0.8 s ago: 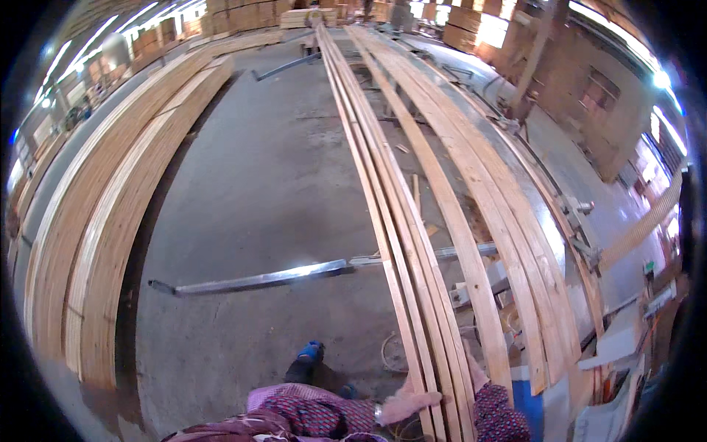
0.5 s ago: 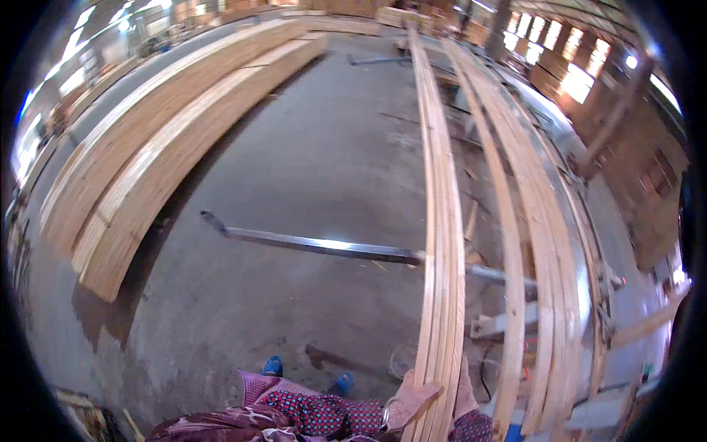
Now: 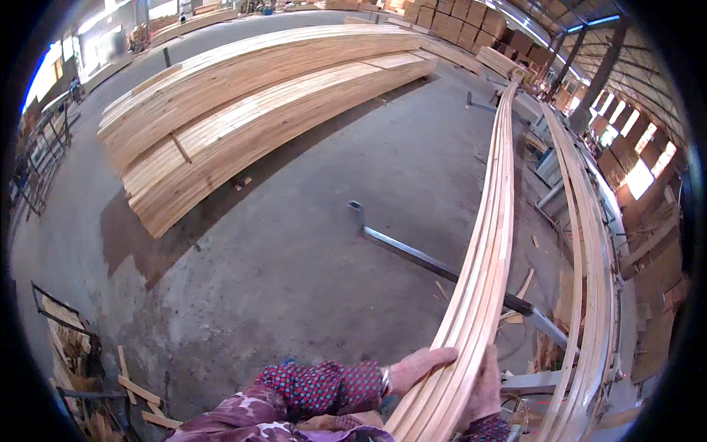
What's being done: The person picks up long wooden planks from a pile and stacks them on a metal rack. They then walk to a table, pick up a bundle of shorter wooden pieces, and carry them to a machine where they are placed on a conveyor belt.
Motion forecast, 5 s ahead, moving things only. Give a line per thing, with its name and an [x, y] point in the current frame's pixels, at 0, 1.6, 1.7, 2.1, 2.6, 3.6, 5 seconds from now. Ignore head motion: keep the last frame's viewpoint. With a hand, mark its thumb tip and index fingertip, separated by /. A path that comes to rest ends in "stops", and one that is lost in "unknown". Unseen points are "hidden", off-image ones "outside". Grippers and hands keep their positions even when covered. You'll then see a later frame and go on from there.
bundle of long wooden planks: [492, 227] [317, 150] [314, 150] [267, 142] [237, 144] [210, 150] [212, 142]
long wooden plank with dark knot: hidden [161, 84] [161, 84] [161, 84] [161, 84] [161, 84] [143, 71]
left hand: [457, 352]/[462, 364] [175, 164]/[187, 174] [173, 163]/[185, 173] [152, 164]/[158, 173] [139, 167]/[143, 174] [114, 193]/[123, 198] [82, 129]/[81, 121]
right hand: [495, 346]/[468, 340] [214, 153]/[219, 158] [213, 153]/[220, 159] [169, 171]/[192, 160] [164, 162]/[168, 169] [163, 170]/[160, 175] [165, 185]/[160, 186]

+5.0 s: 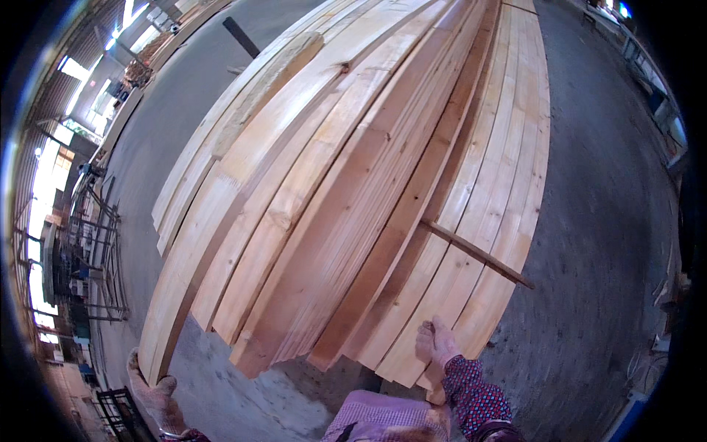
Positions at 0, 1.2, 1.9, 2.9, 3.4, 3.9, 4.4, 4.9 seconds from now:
long wooden plank with dark knot: [282, 116] [265, 137] [309, 85] [364, 145] [359, 160] [336, 188] [336, 188] hidden
left hand: [170, 387]/[139, 353] [185, 407]/[138, 376] [166, 416]/[132, 389] [269, 378]/[221, 358] [271, 367]/[227, 350] [277, 372]/[237, 357] [421, 425]/[403, 398] [517, 412]/[523, 381]
right hand: [432, 317]/[429, 326] [391, 309]/[399, 293] [303, 265]/[338, 234] [320, 272]/[342, 242] [316, 243]/[352, 227] [385, 365]/[393, 351] [498, 425]/[497, 415] [553, 439]/[547, 434]

